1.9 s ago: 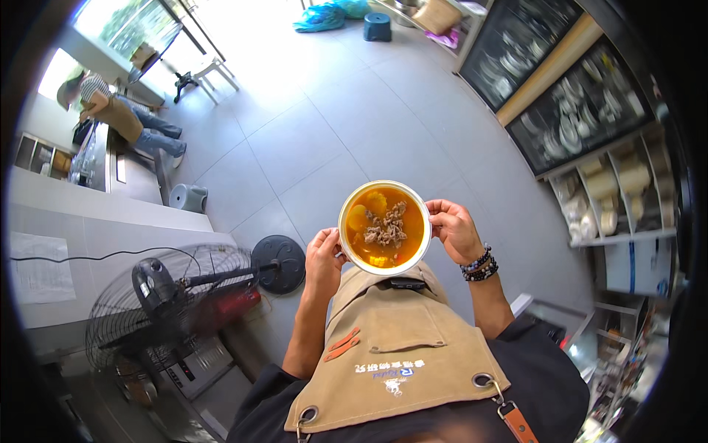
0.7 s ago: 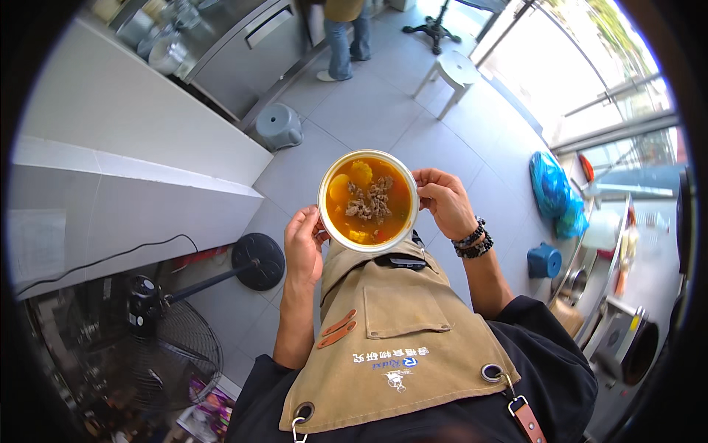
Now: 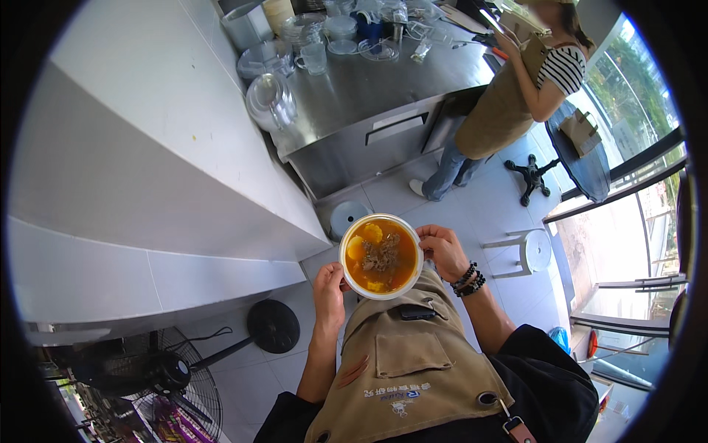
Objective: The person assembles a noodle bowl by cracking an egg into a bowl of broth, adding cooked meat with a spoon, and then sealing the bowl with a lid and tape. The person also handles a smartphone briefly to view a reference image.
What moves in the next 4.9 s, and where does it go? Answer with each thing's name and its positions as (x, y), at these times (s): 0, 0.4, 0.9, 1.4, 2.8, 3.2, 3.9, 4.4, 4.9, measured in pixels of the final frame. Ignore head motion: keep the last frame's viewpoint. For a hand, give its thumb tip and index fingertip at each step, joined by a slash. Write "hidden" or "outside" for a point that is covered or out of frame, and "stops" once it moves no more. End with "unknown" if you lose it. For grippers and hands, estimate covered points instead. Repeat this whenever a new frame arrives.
white bowl of soup: (381, 256) (332, 159) (317, 125) (323, 116) (318, 104) stops
round green lid: hidden hidden outside outside outside outside outside outside (325, 96)
left hand: (337, 266)/(344, 266) (305, 195)/(310, 196) (298, 158)/(305, 159) (303, 148)/(308, 151) (303, 103)/(305, 111) (307, 87)/(310, 96) (310, 98)/(315, 106) (332, 181)/(337, 189) (318, 114)/(317, 112)
right hand: (422, 243)/(413, 237) (360, 154)/(353, 153) (332, 124)/(331, 128) (334, 118)/(334, 122) outside outside outside outside (337, 81)/(334, 79)

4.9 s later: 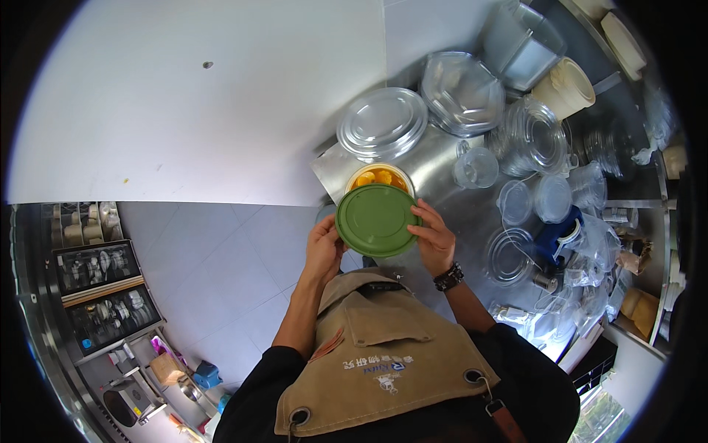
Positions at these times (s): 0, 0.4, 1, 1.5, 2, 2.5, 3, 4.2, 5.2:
round green lid: (378, 220) (382, 194) (381, 196) (390, 207) (393, 210) (395, 211) (399, 206) (403, 200) (410, 192)
left hand: (343, 220)/(351, 215) (352, 202)/(345, 195) (349, 184)/(352, 185) (356, 194)/(360, 196) (390, 177)/(391, 180) (378, 181)/(380, 182) (371, 186)/(378, 182) (376, 219)/(365, 206) (381, 205)/(384, 207)
right hand: (414, 229)/(408, 228) (418, 208)/(408, 204) (409, 178)/(408, 180) (418, 189)/(418, 192) (408, 182)/(409, 185) (403, 178)/(401, 179) (414, 175)/(413, 175) (426, 172)/(427, 169) (445, 192)/(442, 191)

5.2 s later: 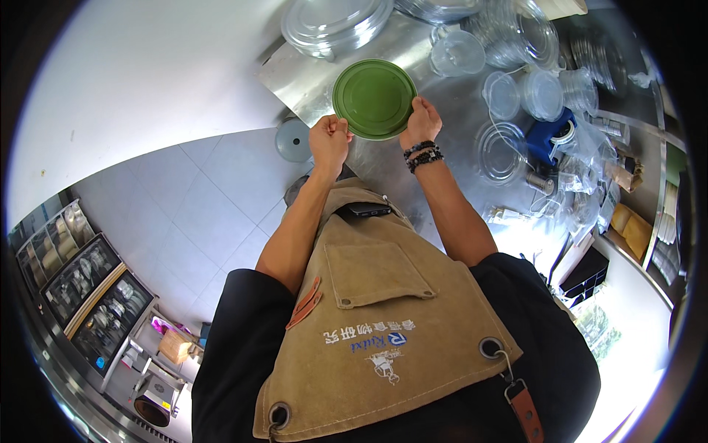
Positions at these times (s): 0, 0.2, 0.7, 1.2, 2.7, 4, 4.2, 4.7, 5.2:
left hand: (343, 118)/(347, 120) (342, 120)/(345, 120) (339, 120)/(341, 121) (337, 121)/(339, 122) (340, 125)/(341, 125) (344, 125)/(343, 103) (334, 114)/(334, 100) (337, 97)/(339, 91) (342, 83)/(346, 82)
right hand: (418, 96)/(414, 95) (396, 123)/(395, 123) (354, 131)/(353, 132) (369, 135)/(367, 140) (404, 74)/(402, 79) (374, 64)/(380, 68) (367, 60)/(374, 65) (359, 66)/(373, 69) (350, 67)/(361, 68)

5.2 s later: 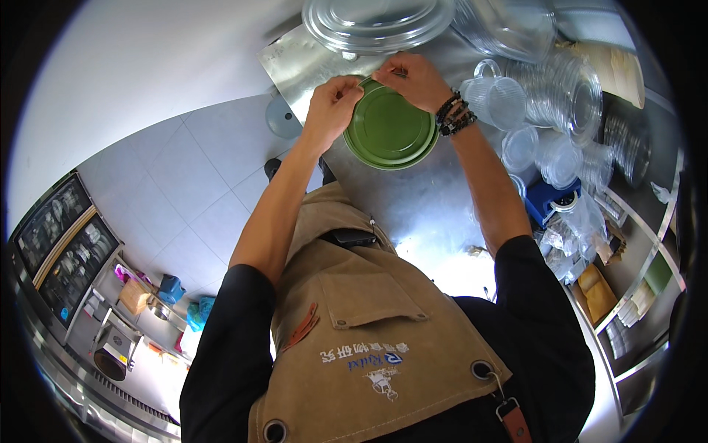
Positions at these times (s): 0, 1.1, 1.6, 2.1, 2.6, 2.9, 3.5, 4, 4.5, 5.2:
left hand: (360, 92)/(364, 90) (351, 141)/(351, 118) (371, 156)/(360, 136) (385, 187)/(376, 148) (170, 212)/(176, 203) (134, 203)/(142, 199) (80, 176)/(85, 175) (67, 136)/(70, 135) (64, 68)/(68, 69) unknown
right hand: (375, 77)/(385, 78) (438, 125)/(432, 118) (408, 160)/(412, 151) (409, 166)/(410, 166) (192, 190)/(201, 179) (146, 183)/(156, 175) (76, 171)/(84, 168) (66, 134)/(74, 131) (87, 45)/(96, 44) unknown

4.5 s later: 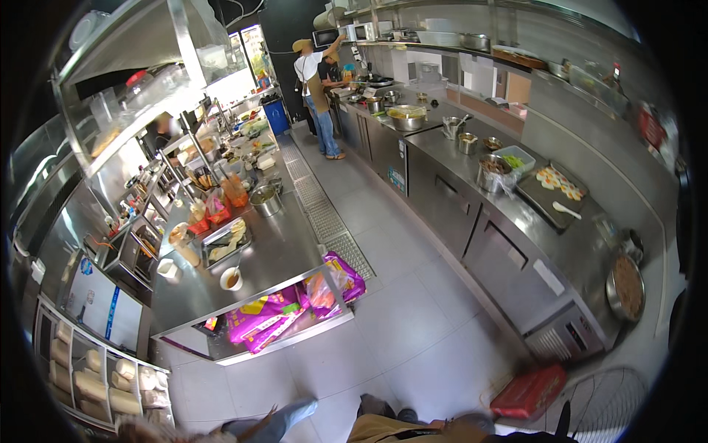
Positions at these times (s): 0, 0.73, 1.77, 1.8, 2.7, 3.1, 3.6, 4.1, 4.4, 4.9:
cream bowl of rice: hidden (336, 90) (336, 90) (336, 90) (337, 92) (336, 86) (340, 88) (367, 108) (380, 131) (407, 199)
left hand: (339, 415)/(340, 416) (371, 233)/(370, 238) (337, 125)/(338, 129) (337, 123)/(339, 127) (334, 97)/(335, 99) (334, 92)/(335, 92) (334, 92)/(341, 92) (364, 107)/(372, 116) (384, 129)/(385, 141) (407, 193)/(416, 214)
right hand: (423, 418)/(428, 420) (425, 229)/(426, 232) (354, 120)/(354, 124) (353, 118)/(353, 122) (347, 105)/(349, 109) (342, 95)/(342, 99) (343, 130)/(346, 136) (347, 129)/(352, 135) (351, 143)/(356, 151) (389, 202)/(389, 208)

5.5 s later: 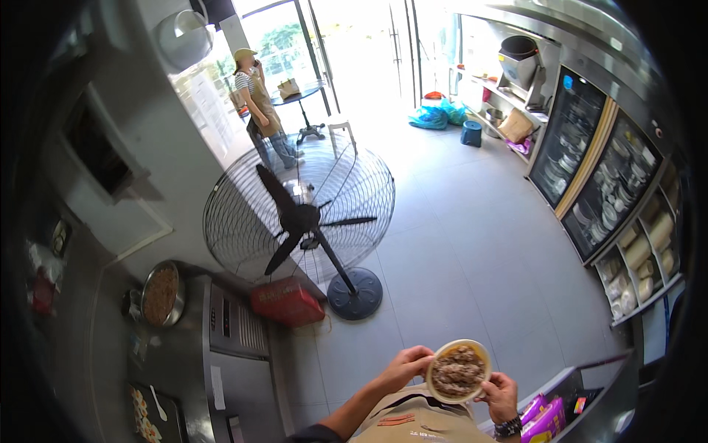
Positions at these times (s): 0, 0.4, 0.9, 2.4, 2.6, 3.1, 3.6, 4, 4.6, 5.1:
cream bowl of rice: (458, 371) (485, 182) (397, 121) (223, 146) stops
round cream lid: hidden hidden hidden hidden (159, 169) (159, 169) (157, 175) (159, 172) (159, 150) (207, 136)
left hand: (431, 359)/(436, 358) (472, 222)/(468, 213) (405, 154)/(395, 152) (242, 150)/(241, 158) (243, 148)/(244, 149) (235, 151)/(239, 149) (226, 145)/(229, 145) (217, 142)/(218, 143) (179, 149)/(180, 153) (212, 143)/(208, 149)
right hand: (485, 382)/(483, 377) (508, 209)/(505, 208) (420, 129)/(418, 129) (249, 119)/(248, 120) (227, 126)/(227, 128) (167, 167)/(166, 168) (157, 178)/(158, 178) (158, 178)/(158, 178) (162, 143)/(161, 144) (208, 131)/(206, 134)

